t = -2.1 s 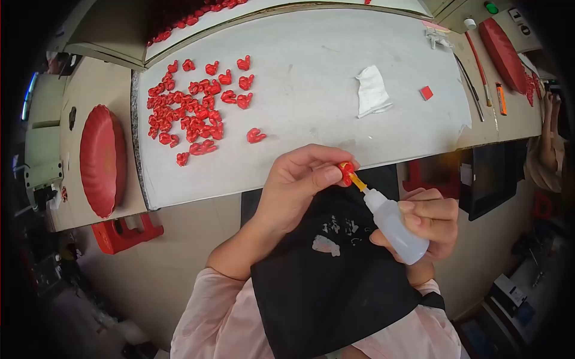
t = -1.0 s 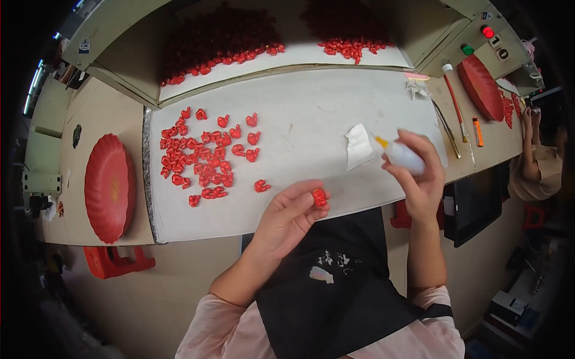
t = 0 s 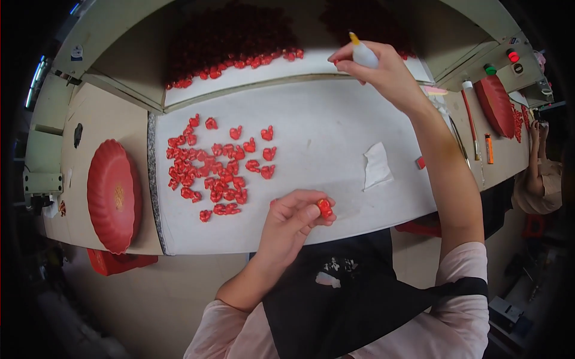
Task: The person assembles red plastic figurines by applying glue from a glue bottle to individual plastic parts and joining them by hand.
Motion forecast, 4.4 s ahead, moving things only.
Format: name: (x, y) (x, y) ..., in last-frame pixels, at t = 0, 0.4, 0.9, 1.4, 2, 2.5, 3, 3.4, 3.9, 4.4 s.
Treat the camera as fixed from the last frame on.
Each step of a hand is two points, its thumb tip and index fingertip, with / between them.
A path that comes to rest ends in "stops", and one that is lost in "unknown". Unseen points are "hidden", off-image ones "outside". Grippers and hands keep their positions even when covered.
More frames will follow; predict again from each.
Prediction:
translucent glue bottle with yellow nozzle: (364, 55) (415, 210) (403, 248) (403, 252) (401, 246) (400, 249) (399, 258) (395, 263) (394, 260) (394, 257)
red plastic figurine body: (324, 208) (354, 217) (365, 229) (365, 232) (366, 235) stops
small red plastic part: (335, 62) (376, 206) (369, 227) (369, 233) stops
left hand: (313, 209)/(322, 196) (345, 217)/(352, 203) (357, 232)/(362, 217) (359, 235)/(364, 220) (360, 241)/(363, 229) (359, 238)/(360, 230) stops
right hand: (341, 67)/(338, 64) (381, 210)/(382, 201) (375, 233)/(379, 225) (375, 236)/(377, 229) (372, 237)/(379, 231) (370, 238)/(378, 232) stops

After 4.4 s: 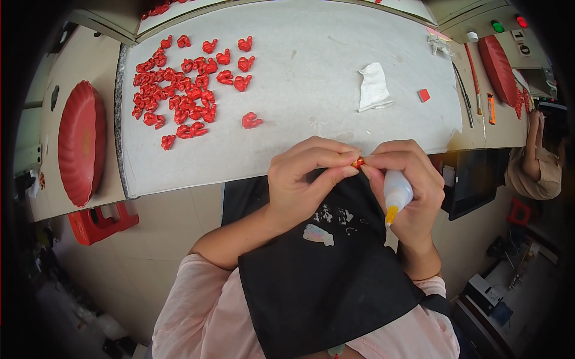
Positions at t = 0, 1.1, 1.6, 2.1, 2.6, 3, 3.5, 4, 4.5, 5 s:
translucent glue bottle with yellow nozzle: (397, 190) (416, 170) (414, 175) (419, 171) (385, 150) (387, 136) (398, 124) (401, 125) (400, 138) (397, 144)
red plastic figurine body: (358, 162) (347, 143) (354, 147) (307, 104) (342, 136) (345, 120) (348, 125) (351, 123) (328, 107) (304, 92)
small red plastic part: (362, 162) (352, 141) (368, 150) (320, 103) (353, 135) (354, 118) hidden hidden hidden (314, 91)
left hand: (348, 169)/(352, 158) (327, 139)/(349, 127) (344, 154)/(346, 131) (294, 114)/(294, 80) (324, 143)/(323, 127) (321, 132)/(324, 119) (341, 134)/(336, 128) (346, 135)/(340, 126) (343, 140)/(340, 130) (303, 105)/(308, 89)
right hand: (366, 169)/(376, 160) (377, 156)/(384, 142) (375, 158)/(383, 145) (384, 157)/(391, 145) (346, 138)/(352, 129) (345, 126)/(350, 122) (361, 114)/(361, 115) (369, 113)/(368, 111) (362, 127)/(366, 125) (362, 131)/(371, 118)

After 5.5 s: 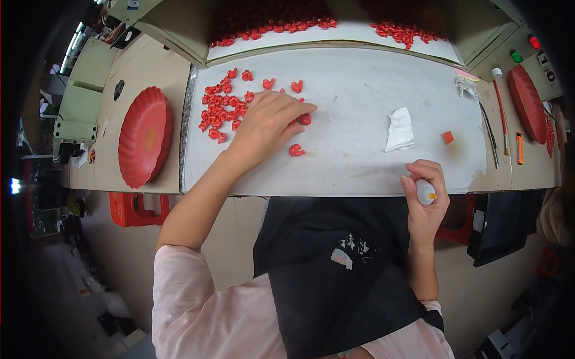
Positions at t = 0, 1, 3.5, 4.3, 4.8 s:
translucent glue bottle with yellow nozzle: (425, 192) (435, 190) (402, 244) stops
small red plastic part: (333, 126) (308, 114) stops
red plastic figurine body: hidden (350, 52) hidden hidden (367, 194)
left hand: (299, 124)/(308, 109) (344, 53)/(349, 49) unknown
right hand: (403, 179)/(410, 170) (423, 198)/(441, 174) (371, 261)/(414, 237) (370, 262)/(413, 239) (375, 257)/(417, 235)

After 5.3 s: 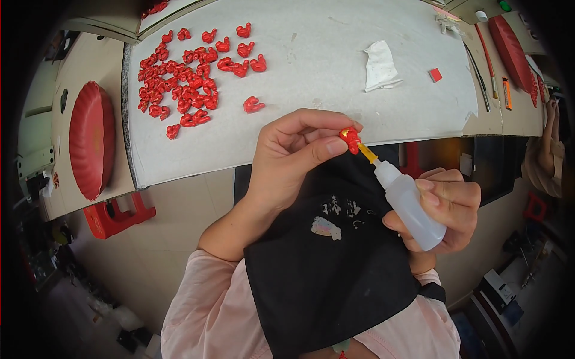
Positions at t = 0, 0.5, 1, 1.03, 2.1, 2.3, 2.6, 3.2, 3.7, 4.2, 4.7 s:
translucent glue bottle with yellow nozzle: (410, 206) (411, 189) outside outside (419, 86) (413, 106) (422, 129) (407, 157) (412, 159) (409, 160) (406, 160)
red plastic figurine body: (350, 140) (350, 136) (305, 102) (307, 102) (335, 113) (342, 117) (344, 122) (349, 125) (355, 135) (361, 142) (360, 142)
small red plastic part: hidden hidden hidden hidden (376, 90) (365, 106) (368, 112) (360, 126) (363, 134) (366, 140) (364, 140)
left hand: (340, 148)/(343, 121) (341, 141)/(345, 120) (296, 110)/(299, 89) (297, 110)/(299, 89) (321, 117)/(331, 96) (329, 119)/(339, 101) (335, 125)/(340, 105) (341, 132)/(345, 111) (345, 143)/(350, 126) (349, 146)/(352, 133) (348, 146)/(354, 133)
right hand: (369, 221)/(424, 199) (377, 211)/(426, 178) outside outside (380, 80)/(380, 78) (375, 100)/(376, 95) (375, 117)/(384, 106) (363, 132)/(373, 122) (364, 140)/(374, 130) (366, 146)/(377, 137) (365, 145)/(376, 137)

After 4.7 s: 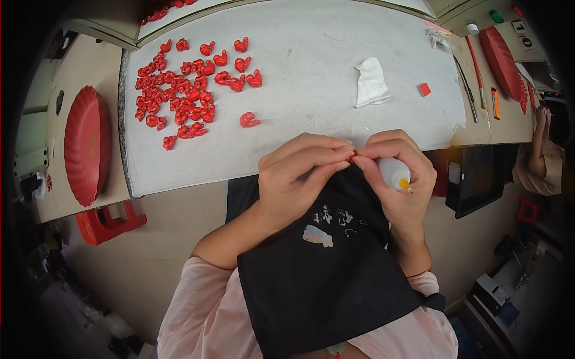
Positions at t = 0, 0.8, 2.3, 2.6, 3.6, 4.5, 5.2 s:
translucent glue bottle with yellow nozzle: (394, 173) (393, 169) (391, 161) (414, 159) (411, 165) (404, 163) (422, 161)
red plastic figurine body: (350, 157) (350, 154) (351, 148) (351, 144) (349, 143) (356, 140) (219, 39)
small red plastic part: (355, 154) (354, 151) (355, 146) (361, 144) (361, 142) (364, 139) (224, 35)
left hand: (339, 160)/(346, 149) (339, 157)/(346, 146) (342, 152)/(348, 143) (342, 148)/(346, 126) (342, 150)/(342, 123) (342, 141)/(352, 121) (221, 32)/(227, 17)
right hand: (355, 159)/(366, 152) (357, 157)/(367, 150) (359, 155)/(368, 145) (371, 147)/(379, 136) (371, 153)/(380, 141) (367, 148)/(380, 132) (398, 147)/(410, 131)

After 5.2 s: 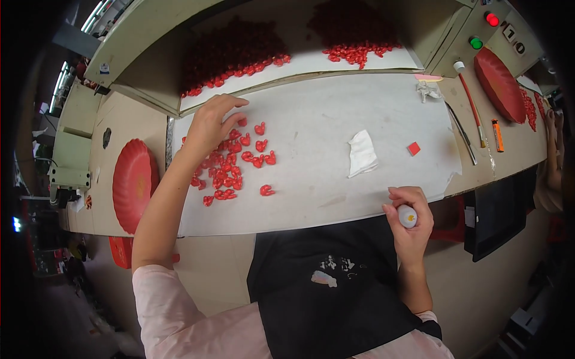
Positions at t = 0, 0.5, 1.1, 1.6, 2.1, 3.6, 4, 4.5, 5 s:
translucent glue bottle with yellow nozzle: (407, 216) (409, 212) (410, 209) (403, 213) (387, 224) (378, 216) (382, 219) (376, 226) (371, 231)
left hand: (243, 116)/(246, 103) (362, 42)/(343, 12) (375, 63)/(357, 26) (277, 44)/(276, 35) (288, 52)/(290, 46) (275, 42)/(271, 30) (234, 74)/(236, 62) (210, 123)/(215, 108) (188, 84)/(187, 74)
right hand: (386, 206)/(394, 192) (388, 206)/(396, 193) (386, 204)/(392, 191) (381, 207)/(386, 193) (363, 218)/(367, 204) (355, 213)/(358, 199) (358, 216)/(362, 203) (353, 223)/(355, 209) (347, 227)/(350, 213)

